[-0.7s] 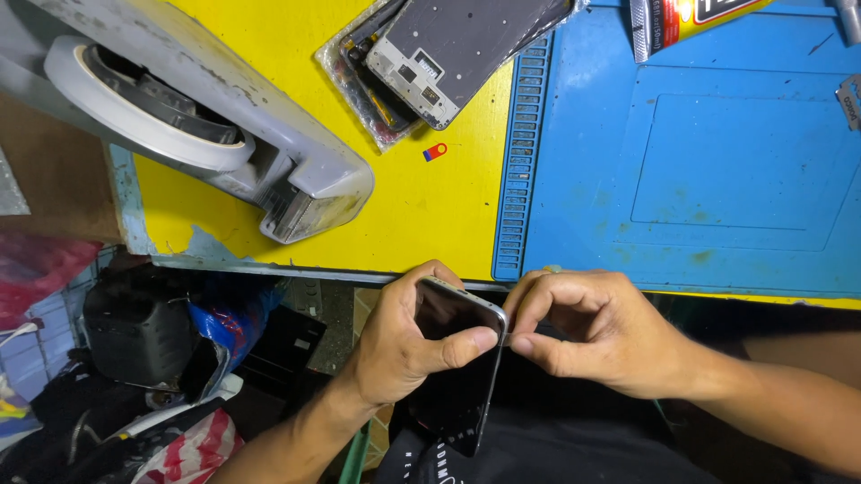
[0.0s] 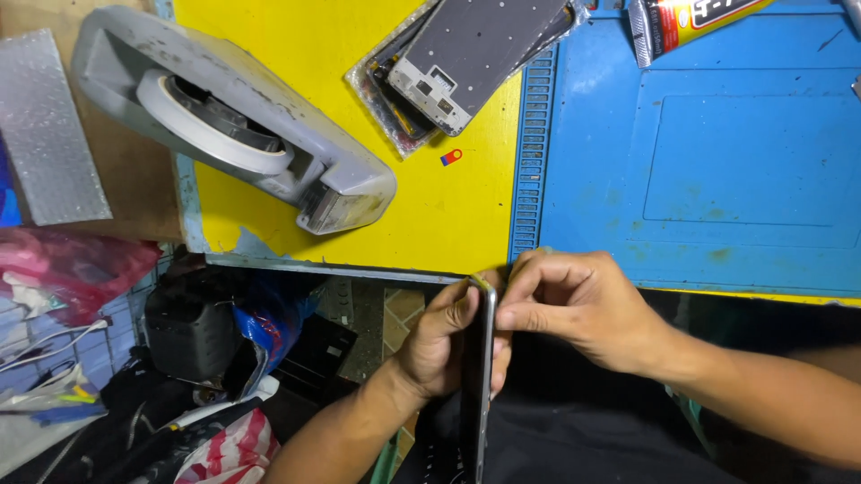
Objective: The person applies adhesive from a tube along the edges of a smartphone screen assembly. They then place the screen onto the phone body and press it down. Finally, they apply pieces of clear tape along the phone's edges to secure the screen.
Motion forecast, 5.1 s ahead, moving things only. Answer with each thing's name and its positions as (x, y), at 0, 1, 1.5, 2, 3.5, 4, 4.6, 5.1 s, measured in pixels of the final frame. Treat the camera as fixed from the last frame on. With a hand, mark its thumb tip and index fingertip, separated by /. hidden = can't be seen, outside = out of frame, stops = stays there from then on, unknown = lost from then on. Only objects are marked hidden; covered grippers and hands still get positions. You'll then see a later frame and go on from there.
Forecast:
black smartphone: (479, 376) (363, 326) (335, 320) (347, 333) (419, 347) (435, 362) (439, 358) (368, 361)
small piece of clear tape: hidden hidden (323, 211) (351, 225) (465, 348) (455, 346) (434, 319) hidden
left hand: (479, 297)/(499, 316) (315, 293)/(335, 277) (295, 297)/(320, 263) (325, 308)/(338, 287) (443, 348)/(437, 289) (443, 343)/(456, 295) (430, 309)/(453, 307) (358, 363)/(376, 328)
right hand: (499, 323)/(512, 316) (312, 237)/(307, 214) (329, 226)/(336, 221) (356, 233)/(360, 235) (473, 349)/(479, 352) (464, 351)/(463, 351) (433, 318)/(445, 291) (393, 249)/(394, 231)

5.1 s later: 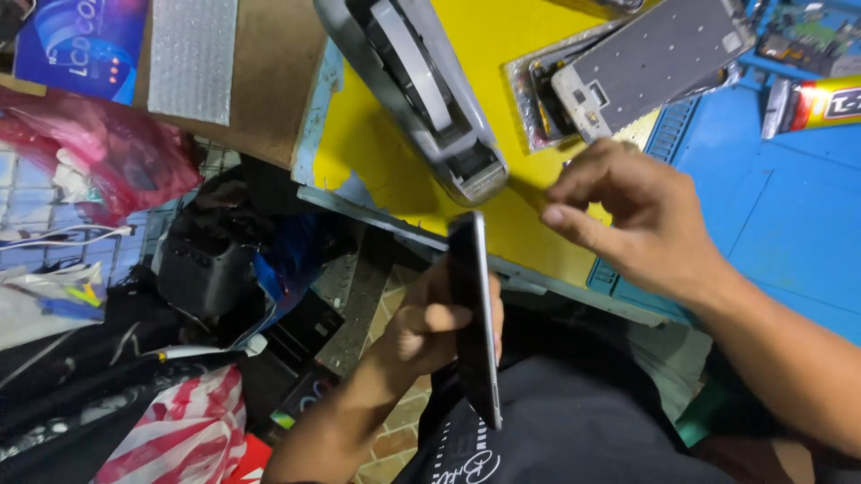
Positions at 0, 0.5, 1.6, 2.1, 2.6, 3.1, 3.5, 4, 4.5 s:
black smartphone: (475, 319) (395, 256) (417, 270) (447, 301) (499, 314) (513, 317) (508, 323) (528, 314) (522, 322)
small piece of clear tape: hidden hidden (493, 195) (493, 345) (530, 378) (543, 379) (539, 377) (535, 374) hidden
left hand: (470, 317)/(485, 292) (376, 255)/(405, 254) (438, 303)/(426, 255) (476, 361)/(460, 278) (518, 382)/(514, 297) (532, 378)/(520, 299) (509, 345)/(516, 293) (519, 307)/(540, 307) (508, 318)/(534, 304)
right hand: (546, 220)/(551, 204) (475, 189)/(475, 176) (502, 196)/(501, 188) (503, 351)/(507, 356) (538, 388)/(546, 391) (549, 389)/(561, 391) (545, 383)/(541, 385) (531, 360)/(549, 336) (550, 321)/(554, 307)

